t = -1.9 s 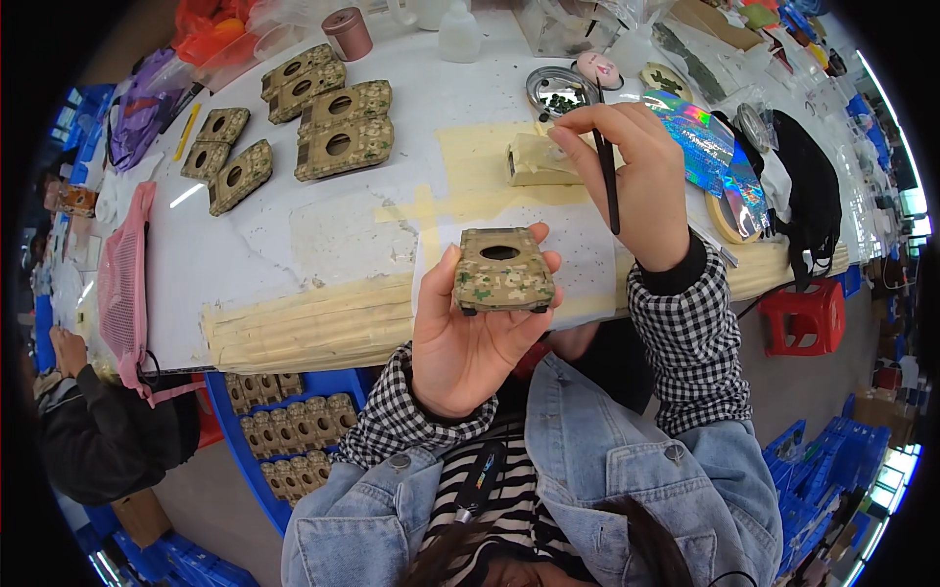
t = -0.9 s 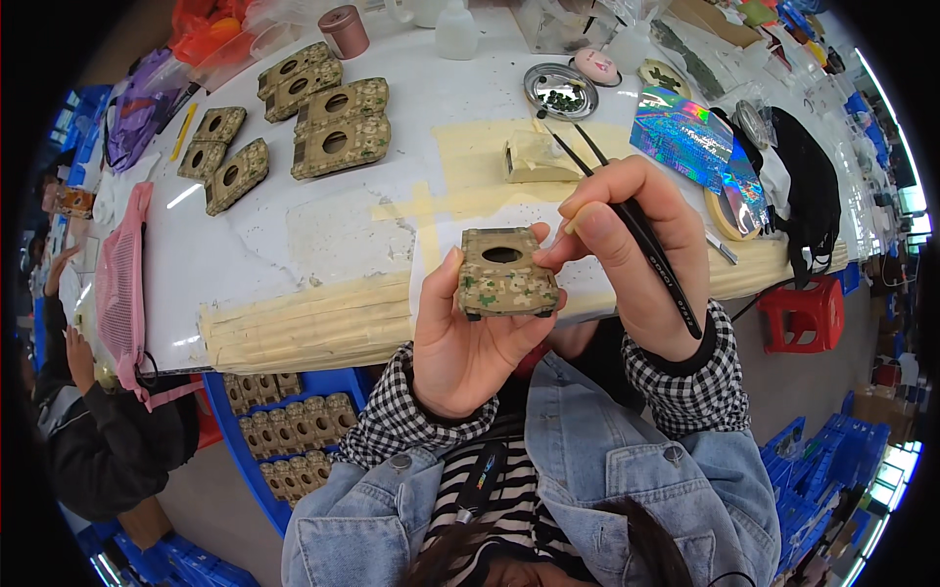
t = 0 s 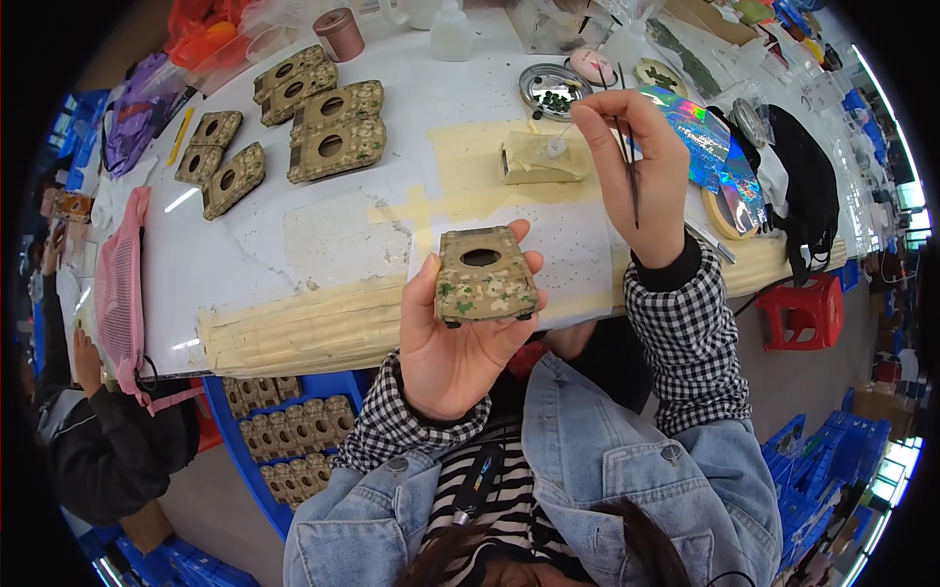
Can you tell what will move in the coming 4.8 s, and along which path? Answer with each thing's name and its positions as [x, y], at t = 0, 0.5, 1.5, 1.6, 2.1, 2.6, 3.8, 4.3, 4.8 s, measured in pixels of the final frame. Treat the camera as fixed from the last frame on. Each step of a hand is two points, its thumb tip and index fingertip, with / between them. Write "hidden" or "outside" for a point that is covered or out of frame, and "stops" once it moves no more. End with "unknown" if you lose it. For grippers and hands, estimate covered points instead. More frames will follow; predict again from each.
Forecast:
camouflage model tank hull: [485, 274] [464, 272] [491, 310] [491, 310] [489, 308] [508, 291] hidden [505, 285] [506, 286]
black tweezers: [626, 144] [655, 243] [647, 229] [646, 229] [652, 225] [683, 232] [664, 243] stops
left hand: [425, 252]/[515, 225] [400, 252]/[493, 218] [434, 277]/[493, 241] [436, 280]/[496, 242] [430, 276]/[491, 240] [440, 259]/[523, 238] unknown
right hand: [582, 116]/[589, 111] [623, 234]/[624, 192] [621, 229]/[601, 239] [620, 229]/[601, 239] [628, 222]/[606, 232] [663, 233]/[626, 238] [619, 251]/[581, 264] stops

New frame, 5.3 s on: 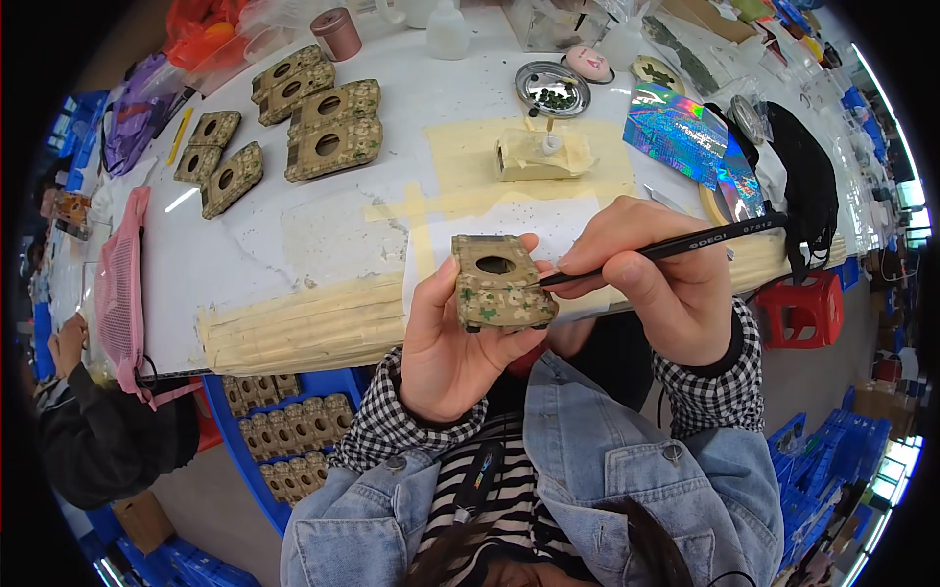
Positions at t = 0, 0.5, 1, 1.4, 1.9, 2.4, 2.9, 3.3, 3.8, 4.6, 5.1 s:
camouflage model tank hull: [501, 282] [502, 282] [501, 281] [501, 279] [500, 279] [500, 281] [499, 281] [499, 281] [495, 280] [475, 274] [479, 275]
black tweezers: [662, 249] [664, 252] [663, 311] [661, 313] [662, 312] [663, 311] [662, 313] [664, 307] [684, 247] [610, 144] [628, 219]
small glue applicator stick: [549, 126] [549, 126] [549, 126] [549, 126] [549, 126] [549, 126] [549, 126] [549, 126] [549, 126] [553, 124] [557, 222]
right hand: [607, 265]/[576, 265] [612, 269]/[585, 264] [581, 338]/[573, 289] [582, 338]/[576, 290] unknown

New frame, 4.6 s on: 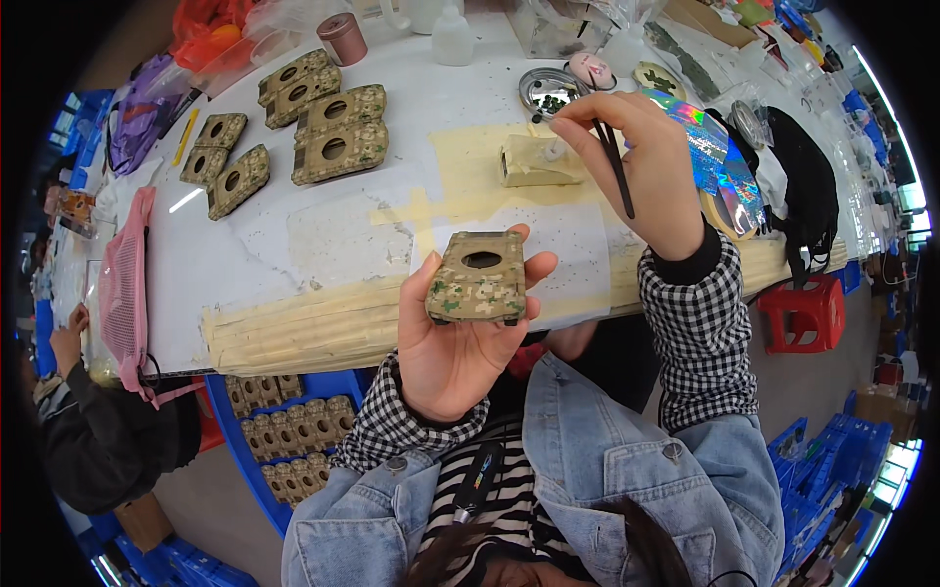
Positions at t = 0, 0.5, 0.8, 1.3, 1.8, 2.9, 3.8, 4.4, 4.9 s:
camouflage model tank hull: [479, 277] [482, 279] [481, 281] [481, 282] [438, 286] [424, 279] [424, 280] hidden hidden
black tweezers: [611, 150] [627, 224] [615, 228] [612, 228] [624, 151] [615, 205] stops
small glue applicator stick: [555, 131] [559, 227] [545, 234] [540, 236] [569, 126] [549, 141] stops
left hand: [426, 253]/[517, 230] [427, 252]/[518, 232] [423, 252]/[512, 233] [423, 253]/[509, 236] [379, 271]/[486, 224] [370, 262]/[480, 216] [371, 266]/[481, 218] unknown
right hand: [567, 126]/[581, 118] [567, 211]/[557, 205] [563, 213]/[551, 225] [553, 221]/[545, 223] [582, 117]/[594, 113] [583, 212]/[569, 211] stops

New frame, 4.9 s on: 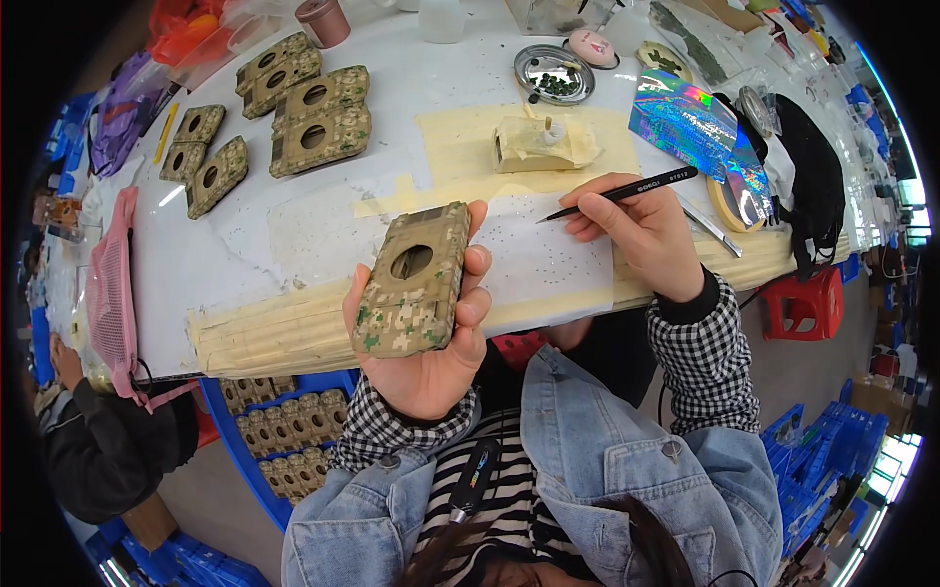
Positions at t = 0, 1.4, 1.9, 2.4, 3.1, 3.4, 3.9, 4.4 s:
camouflage model tank hull: hidden hidden hidden [414, 279] [443, 275] [475, 277] [492, 291] [496, 288]
black tweezers: [618, 194] [620, 193] [619, 193] [619, 192] [670, 195] [683, 222] [656, 221] [659, 225]
right hand: [586, 201]/[570, 204] [589, 196]/[571, 200] [589, 196]/[570, 202] [588, 197]/[570, 203] [641, 193]/[606, 194] [654, 232]/[603, 231] [606, 246]/[558, 260] [594, 258]/[556, 265]

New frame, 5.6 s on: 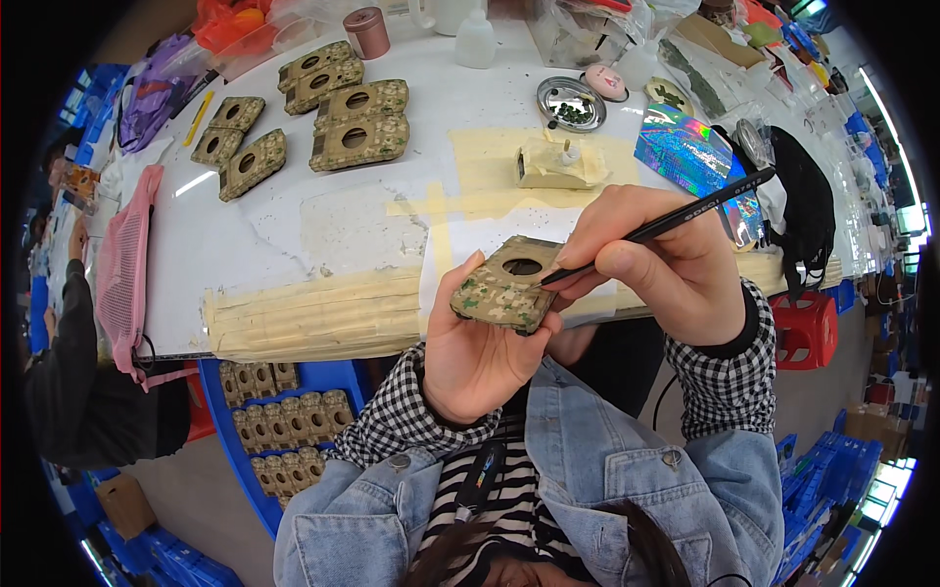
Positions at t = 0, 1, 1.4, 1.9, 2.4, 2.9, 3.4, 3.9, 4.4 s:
black tweezers: [658, 226] [662, 243] [662, 278] [660, 327] [660, 325] [661, 320] [668, 294] [668, 270] [670, 273]
right hand: [604, 255]/[575, 258] [594, 275]/[581, 265] unknown

